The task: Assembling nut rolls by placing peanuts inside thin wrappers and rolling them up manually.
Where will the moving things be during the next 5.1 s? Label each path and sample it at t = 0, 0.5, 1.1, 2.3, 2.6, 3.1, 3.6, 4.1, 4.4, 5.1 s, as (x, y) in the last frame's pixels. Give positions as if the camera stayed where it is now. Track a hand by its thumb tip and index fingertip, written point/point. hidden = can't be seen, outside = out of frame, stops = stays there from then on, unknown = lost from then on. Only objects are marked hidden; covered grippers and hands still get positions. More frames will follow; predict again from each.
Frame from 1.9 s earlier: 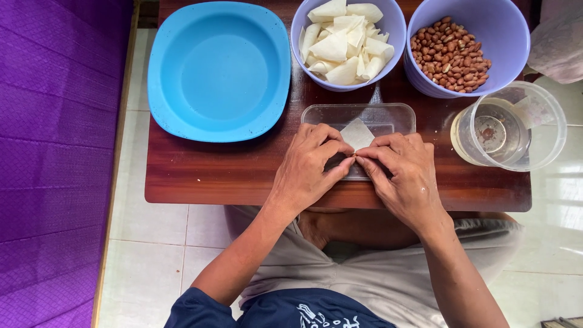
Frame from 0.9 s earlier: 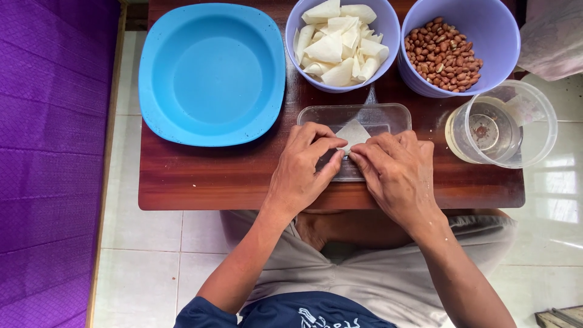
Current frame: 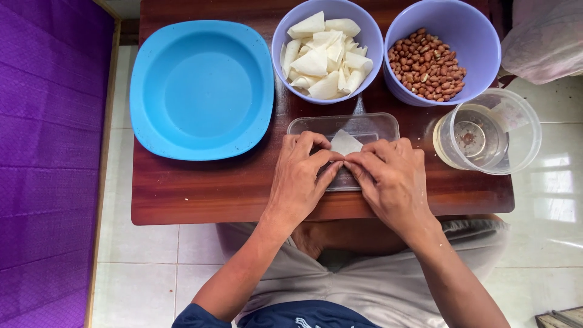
thin white wrapper: (344, 147) (341, 147) (344, 148) (335, 152) (330, 152) (330, 148) (362, 156) (347, 145) stops
left hand: (341, 162)/(341, 162) (338, 165)/(337, 155) (341, 161)/(338, 162) (334, 159)/(334, 151) (333, 158)/(330, 146) (315, 145)/(317, 129) (357, 161)/(361, 143) (349, 153)/(347, 143) (357, 159)/(347, 152) (362, 165)/(349, 155)
right hand: (349, 162)/(348, 163) (349, 160)/(350, 160) (349, 159)/(348, 158) (346, 152)/(341, 148) (345, 150)/(339, 147) (341, 147)/(338, 143) (364, 153)/(347, 169) (371, 147)/(353, 142) (353, 154)/(349, 144) (355, 157)/(352, 154)

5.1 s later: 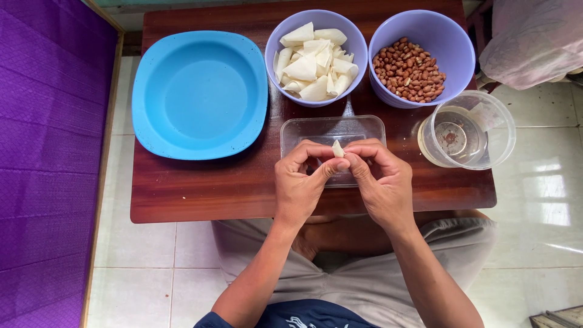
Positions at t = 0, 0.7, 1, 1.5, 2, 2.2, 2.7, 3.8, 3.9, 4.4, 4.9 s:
thin white wrapper: (338, 149) (343, 148) (347, 153) (343, 151) (409, 147) (448, 146) (433, 142) (441, 142) (441, 143) (439, 157) (427, 166)
left hand: (351, 164)/(339, 155) (350, 158)/(350, 149) (351, 156)/(351, 150) (347, 155)/(347, 150) (407, 156)/(410, 151) (447, 155)/(449, 149) (432, 150)/(432, 147) (440, 151)/(440, 147) (439, 151)/(439, 148) (438, 167)/(437, 164) (427, 178)/(427, 170)
right hand: (345, 156)/(342, 155) (354, 152)/(352, 149) (366, 145)/(362, 142) (384, 145)/(385, 149) (500, 148)/(494, 152) (521, 144)/(486, 137) (525, 136)/(484, 134) (451, 163)/(454, 160) (453, 171)/(463, 153) (468, 164)/(487, 149) (440, 171)/(452, 152)

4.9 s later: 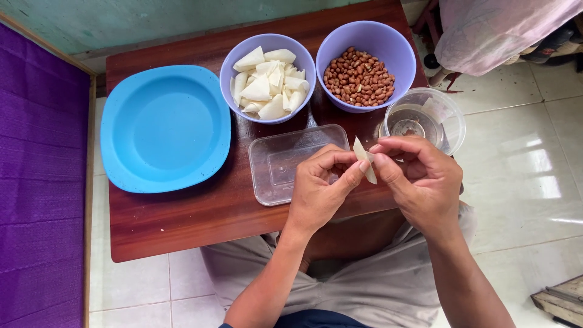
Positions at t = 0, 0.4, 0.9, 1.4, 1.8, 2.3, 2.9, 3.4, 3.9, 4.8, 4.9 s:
thin white wrapper: (364, 159) (356, 157) (330, 158) (261, 183) (224, 193) (188, 159) (173, 169) (181, 173) (181, 174) (178, 178) (177, 177)
left hand: (366, 170)/(366, 163) (359, 168)/(357, 164) (337, 173)/(329, 169) (264, 199)/(264, 182) (211, 199)/(211, 195) (187, 190)/(181, 172) (164, 182)/(159, 166) (172, 177)/(171, 175) (170, 180)/(171, 177) (180, 170)/(183, 168) (187, 168)/(190, 163)
right hand: (377, 162)/(382, 144) (373, 166)/(380, 139) (349, 179)/(360, 139) (270, 192)/(267, 138) (226, 202)/(215, 148) (187, 168)/(168, 123) (170, 162)/(131, 150) (179, 171)/(129, 146) (176, 172)/(129, 144) (235, 124)/(212, 90) (251, 114)/(233, 85)

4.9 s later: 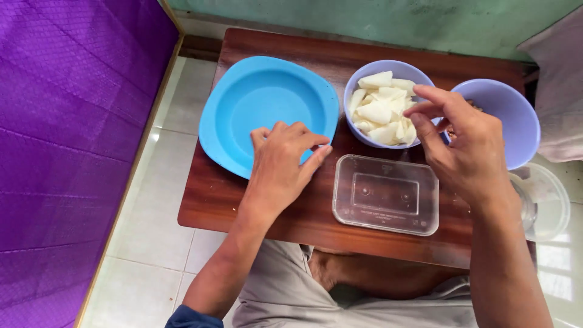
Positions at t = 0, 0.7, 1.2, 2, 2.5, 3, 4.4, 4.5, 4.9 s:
thin white wrapper: hidden hidden (425, 94) (431, 82) (427, 85) (425, 90) (421, 84) (421, 85) (425, 87)
left hand: (326, 148)/(327, 145) (390, 144)/(391, 138) (423, 104)/(428, 83) (416, 71)/(423, 71) (412, 74)/(417, 76) (412, 75)/(413, 77) (429, 85)/(410, 114) (428, 87)/(406, 116) (433, 91)/(405, 122)
right hand: (415, 121)/(416, 89) (443, 117)/(438, 103) (453, 89)/(454, 75) (419, 97)/(425, 89) (440, 93)/(436, 85) (432, 102)/(431, 93) (421, 92)/(431, 92) (424, 91)/(432, 93) (432, 89)/(437, 94)

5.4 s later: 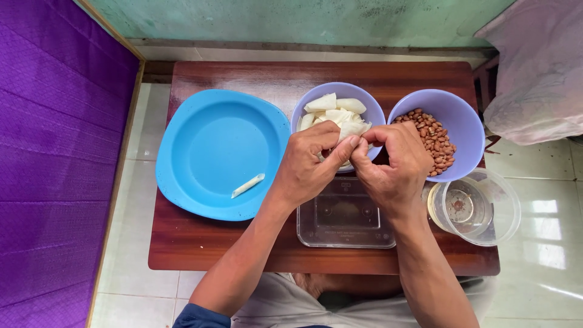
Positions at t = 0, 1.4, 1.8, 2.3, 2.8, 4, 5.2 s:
thin white wrapper: (353, 131) (345, 135) (342, 134) (349, 137) (350, 140) (340, 140) (338, 139)
left hand: (352, 138)/(342, 165) (354, 144)/(337, 154) (351, 142)/(332, 155) (345, 147)/(328, 158) (348, 151)/(341, 158) (346, 147)/(327, 158) (342, 149)/(323, 159)
right hand: (362, 131)/(363, 139) (362, 145)/(362, 149) (354, 143)/(360, 144) (355, 144)/(358, 150) (359, 145)/(362, 153) (349, 150)/(356, 152) (364, 147)/(366, 151)

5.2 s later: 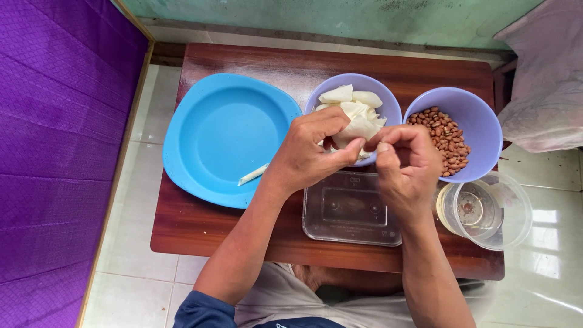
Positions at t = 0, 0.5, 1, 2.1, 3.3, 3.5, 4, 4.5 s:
thin white wrapper: (357, 130) (337, 114) (339, 115) (378, 177) (368, 190) (368, 192) (370, 196) (366, 198)
left hand: (361, 140)/(341, 150) (344, 122)/(333, 133) (342, 125)/(337, 132) (371, 185)/(370, 159) (372, 191)/(366, 192) (378, 195)/(371, 187) (363, 171)/(373, 175) (349, 172)/(358, 155)
right hand: (382, 140)/(384, 144) (369, 128)/(372, 129) (375, 126)/(375, 114) (386, 177)/(402, 157) (390, 177)/(381, 179) stops

